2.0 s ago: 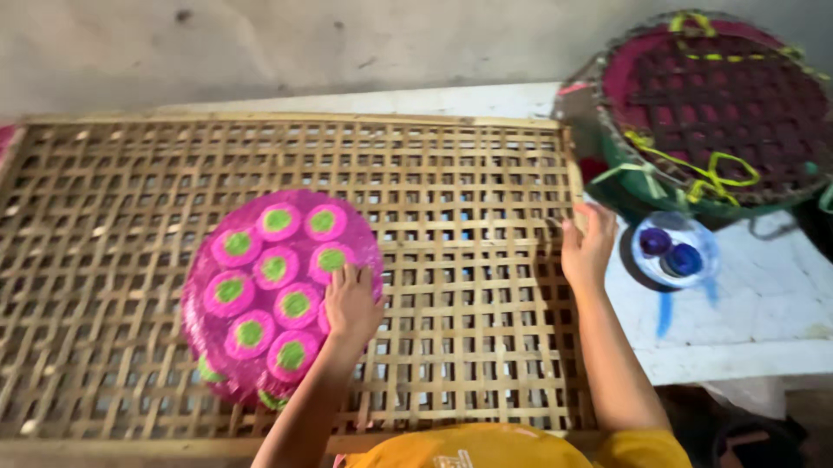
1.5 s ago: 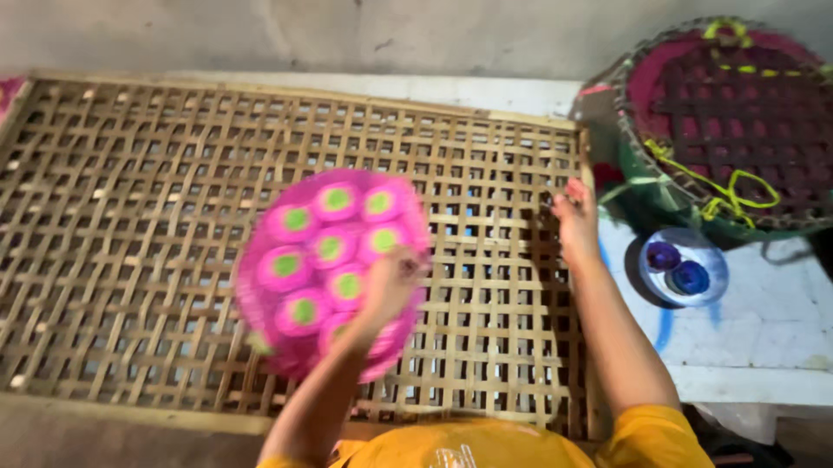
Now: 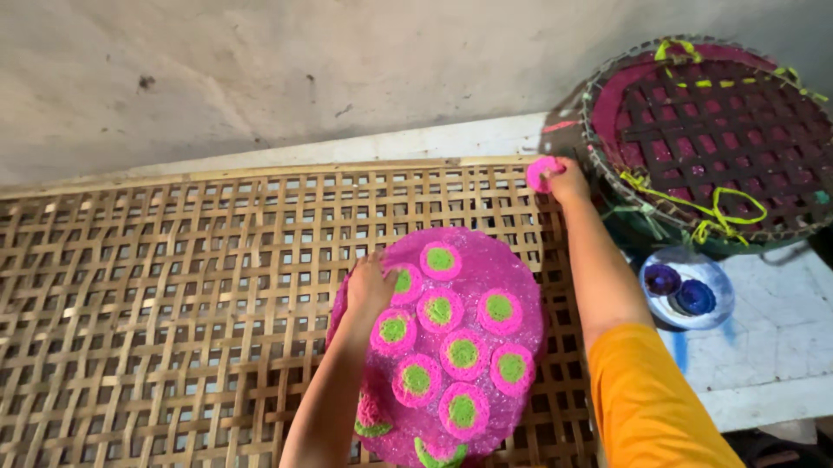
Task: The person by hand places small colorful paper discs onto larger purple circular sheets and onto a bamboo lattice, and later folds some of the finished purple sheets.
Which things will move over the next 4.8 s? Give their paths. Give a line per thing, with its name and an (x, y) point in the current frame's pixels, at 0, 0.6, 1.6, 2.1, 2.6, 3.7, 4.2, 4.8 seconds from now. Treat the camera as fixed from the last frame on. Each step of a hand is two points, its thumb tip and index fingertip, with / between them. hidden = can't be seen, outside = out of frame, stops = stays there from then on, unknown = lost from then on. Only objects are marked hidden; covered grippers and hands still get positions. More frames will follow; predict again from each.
purple circular sheet: (440, 341) (439, 342) (430, 335) (430, 335) (430, 335) (409, 348) (387, 394) (387, 394)
pink disc with green center: (440, 260) (440, 246) (542, 210) stops
pink disc with green center: (498, 309) (498, 309) (516, 305) (551, 238) (540, 250) stops
pink disc with green center: (440, 311) (440, 311) (440, 311) (440, 311) (480, 331) (549, 281) stops
pink disc with green center: (402, 282) (402, 282) (402, 282) (402, 282) (402, 282) (407, 281) (555, 317) (552, 321)
pink disc with green center: (512, 368) (512, 368) (512, 368) (512, 368) (512, 368) (512, 368) (461, 345) (550, 364)
pink disc with green center: (462, 354) (462, 354) (462, 354) (462, 354) (462, 354) (462, 354) (462, 354) (413, 336)
left hand: (400, 269)/(383, 252) (370, 285)/(355, 267) (513, 291)/(507, 278) (421, 312)/(424, 284) (472, 315)/(471, 315) (326, 311)/(323, 297) (459, 342)/(449, 308) (414, 344)/(405, 309)
right hand: (544, 169)/(554, 156) (447, 251)/(449, 252) (516, 314)/(522, 311) (557, 227)/(560, 217) (483, 337)/(482, 318) (417, 281)/(420, 276) (565, 318)/(582, 301) (557, 360)/(561, 340)

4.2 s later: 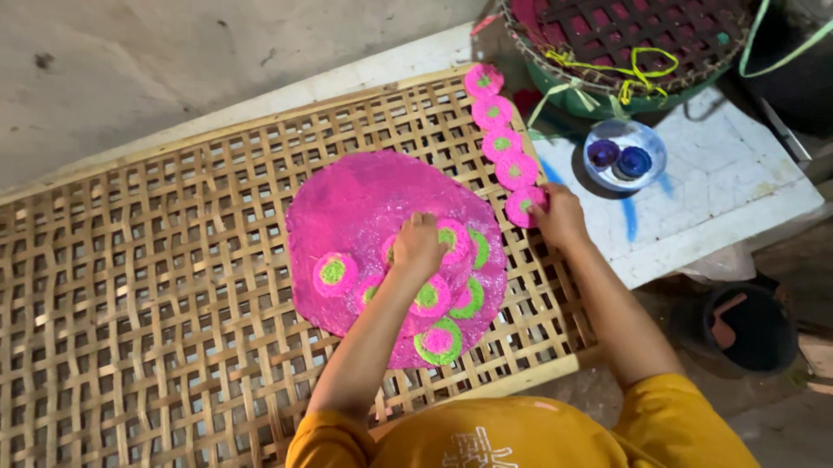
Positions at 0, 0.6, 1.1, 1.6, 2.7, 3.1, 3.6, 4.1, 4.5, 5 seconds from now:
purple circular sheet: (394, 254) (394, 254) (394, 254) (394, 254) (394, 254) (394, 254) (420, 238) (417, 227) (291, 280) (282, 295)
pink disc with green center: (449, 241) (529, 247) (536, 245) stops
pink disc with green center: (394, 252) (405, 256) (464, 269) (540, 285) (551, 282) stops
pink disc with green center: (428, 296) (428, 296) (425, 302) (423, 307) (567, 324) stops
pink disc with green center: (371, 294) (371, 294) (371, 294) (371, 294) (388, 310) (455, 309) (457, 84) (453, 81) (444, 94) (444, 94)
pink disc with green center: (333, 273) (333, 273) (333, 273) (333, 273) (333, 273) (333, 273) (333, 273) (333, 273) (333, 273) (224, 297)
left hand: (447, 247)/(431, 221) (407, 261)/(391, 232) (465, 291)/(453, 274) (424, 311)/(407, 295) (384, 302)/(376, 288) (390, 296)/(370, 270) (346, 290)/(314, 273) (355, 283)/(351, 281) (216, 290)/(213, 283) (221, 282)/(218, 272)
right hand: (533, 206)/(544, 188) (535, 244)/(534, 229) (476, 268)/(461, 269) (552, 281)/(557, 259) (512, 304)/(506, 294) (461, 284)/(451, 281) (466, 79)/(461, 72) (455, 86)/(447, 67) (364, 221)/(355, 213) (286, 284)/(286, 281)

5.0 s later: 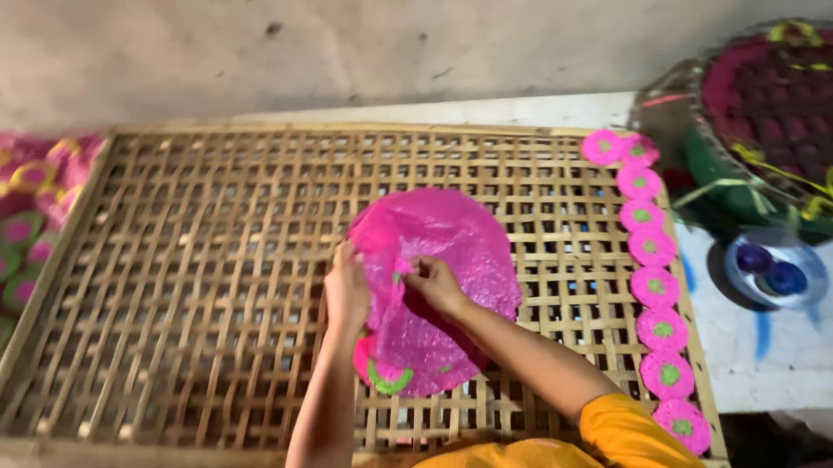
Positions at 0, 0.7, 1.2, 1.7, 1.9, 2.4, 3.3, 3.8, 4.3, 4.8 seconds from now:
purple circular sheet: (432, 289) (321, 270) (248, 285) stops
pink disc with green center: (398, 276) (601, 165) stops
green disc with pink center: hidden (448, 234) (448, 234) (444, 223) (456, 223) (596, 204) (598, 196) stops
green disc with pink center: hidden hidden (401, 230) (403, 225) (410, 221) (499, 232) (605, 224) stops
green disc with pink center: hidden (489, 260) (489, 260) (489, 260) (489, 260) (489, 260) (473, 258) (547, 279) (599, 270) (603, 262)
green disc with pink center: hidden (450, 268) (450, 268) (450, 268) (450, 268) (450, 268) (450, 268) (450, 268) (430, 281) (593, 324)
green disc with pink center: hidden (484, 305) (484, 305) (484, 305) (484, 305) (484, 305) (484, 305) (484, 305) (484, 305) (472, 319)
left hand: (356, 256)/(354, 246) (241, 273)/(247, 272) (292, 253)/(285, 244) (402, 230)/(383, 212) (411, 223)/(391, 203) (498, 237)/(491, 209) (463, 258)/(455, 237) (491, 279)/(484, 255) (422, 273)/(413, 264) (473, 319)/(461, 289)
right hand: (403, 275)/(403, 272) (604, 164)/(608, 154) (497, 221)/(492, 206) (436, 238)/(436, 232) (460, 216)/(459, 217) (601, 200)/(612, 190) (604, 225)/(615, 208) (560, 277)/(555, 268) (610, 267)/(615, 254) (584, 319)/(587, 299)

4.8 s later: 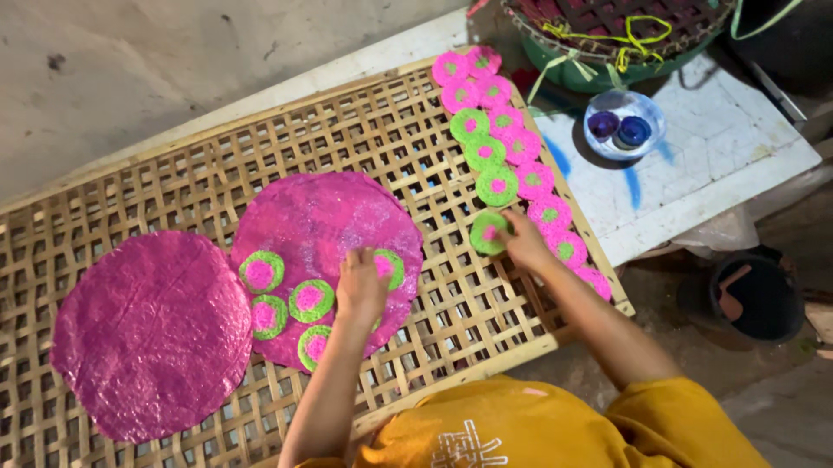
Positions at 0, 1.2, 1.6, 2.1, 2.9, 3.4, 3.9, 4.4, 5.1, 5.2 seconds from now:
green disc with pink center: (489, 233) (504, 206) stops
green disc with pink center: (385, 269) (517, 264) (516, 242) stops
green disc with pink center: hidden (363, 312) (476, 310) (516, 309) hidden hidden hidden (533, 280) stops
green disc with pink center: (316, 347) (316, 347) (316, 347) (300, 358) (439, 232) (432, 70) (427, 65) stops
green disc with pink center: (260, 272) (260, 272) (260, 272) (260, 272) (260, 272) (283, 259) (350, 150) (434, 94) stops
green disc with pink center: (310, 300) (310, 300) (310, 300) (310, 300) (310, 300) (310, 300) (310, 300) (321, 275) (384, 199) (410, 158)
left hand: (393, 271)/(374, 247) (367, 319)/(359, 307) (452, 332)/(437, 298) (297, 351)/(303, 325) (354, 268)/(340, 245) (274, 268)/(259, 264) (349, 167)/(335, 160) (314, 283)/(304, 267) (333, 241)/(329, 229) (286, 263)/(282, 243)
right hand: (491, 234)/(491, 216) (528, 264)/(535, 233) (496, 301)/(488, 285) (530, 306)/(540, 290) (456, 227)/(457, 213) (435, 69)/(438, 53) (363, 137)/(352, 146) (438, 88)/(436, 72) (384, 193)/(382, 191) (405, 162)/(409, 150)

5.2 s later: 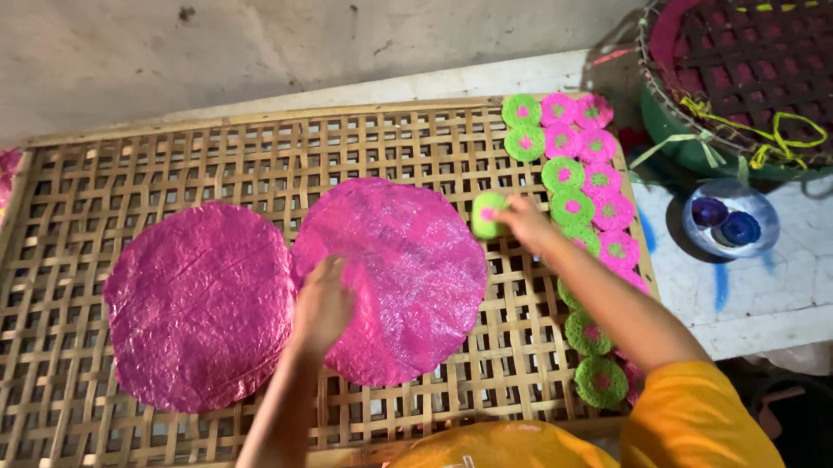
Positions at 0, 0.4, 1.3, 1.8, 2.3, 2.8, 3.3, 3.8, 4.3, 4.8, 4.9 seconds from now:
purple circular sheet: (388, 281) (388, 281) (386, 284) (254, 270) (232, 334) (237, 325) (169, 338) stops
green disc with pink center: (489, 214) (515, 180) stops
green disc with pink center: (316, 326) (325, 335) (521, 213) (531, 210) stops
green disc with pink center: hidden hidden hidden (439, 242) (443, 238) (442, 234) (515, 221) (539, 238) stops
green disc with pink center: hidden hidden hidden (457, 276) (457, 276) (457, 276) (457, 276) (457, 271) (495, 298) (546, 278) (541, 277)
left hand: (344, 296)/(343, 273) (324, 328)/(319, 325) (447, 324)/(443, 296) (167, 318)/(163, 302) (167, 351)/(127, 346) (171, 348)/(142, 337) (253, 285)/(256, 261) (447, 268)/(443, 244) (491, 301)/(481, 280) (406, 267)/(400, 245) (412, 278)/(407, 263)
right hand: (483, 217)/(488, 202) (523, 173)/(525, 158) (528, 206)/(534, 181) (470, 236)/(470, 222) (448, 242)/(451, 235) (434, 250)/(437, 242) (529, 213)/(529, 211) (547, 233)/(562, 217) (504, 284)/(495, 286) (556, 278)/(568, 257) (550, 280)/(562, 258)

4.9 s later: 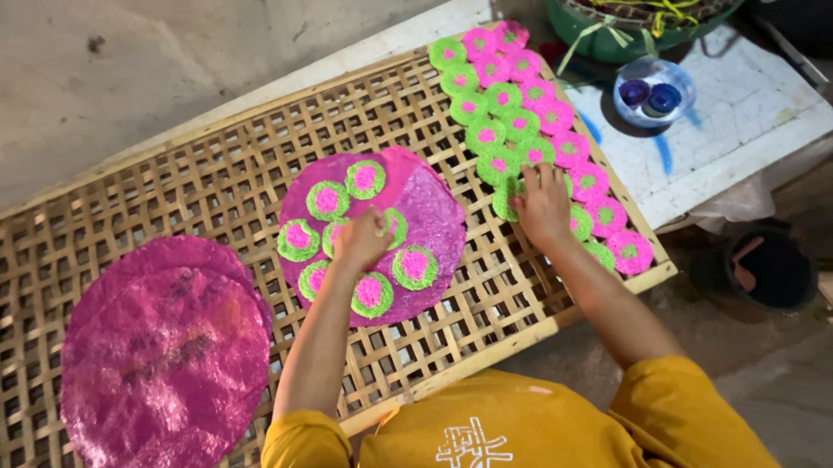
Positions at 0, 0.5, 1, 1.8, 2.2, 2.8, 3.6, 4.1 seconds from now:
green disc with pink center: (391, 227) (514, 238) (531, 225) (531, 225) (531, 225) (531, 225) (531, 225) hidden
green disc with pink center: (414, 266) (416, 269) (468, 270) (538, 262) (541, 257) (541, 257) (541, 257) hidden
green disc with pink center: (370, 294) (370, 294) (370, 294) (376, 300) (530, 292) (547, 294) hidden hidden
green disc with pink center: (327, 200) (327, 200) (327, 200) (327, 200) (327, 200) (328, 190) (420, 76) (417, 50)
left hand: (391, 237)/(381, 225) (413, 274)/(404, 242) (475, 295)/(462, 281) (385, 309)/(380, 300) (448, 275)/(437, 263) (348, 198)/(332, 183) (349, 189)/(324, 173) (348, 188)/(332, 190)
right hand: (516, 200)/(521, 176) (522, 240)/(526, 222) (505, 262)/(495, 259) (517, 281)/(519, 270) (534, 292)/(532, 279) (527, 253)/(539, 225) (420, 84)/(419, 74) (418, 54)/(420, 38)

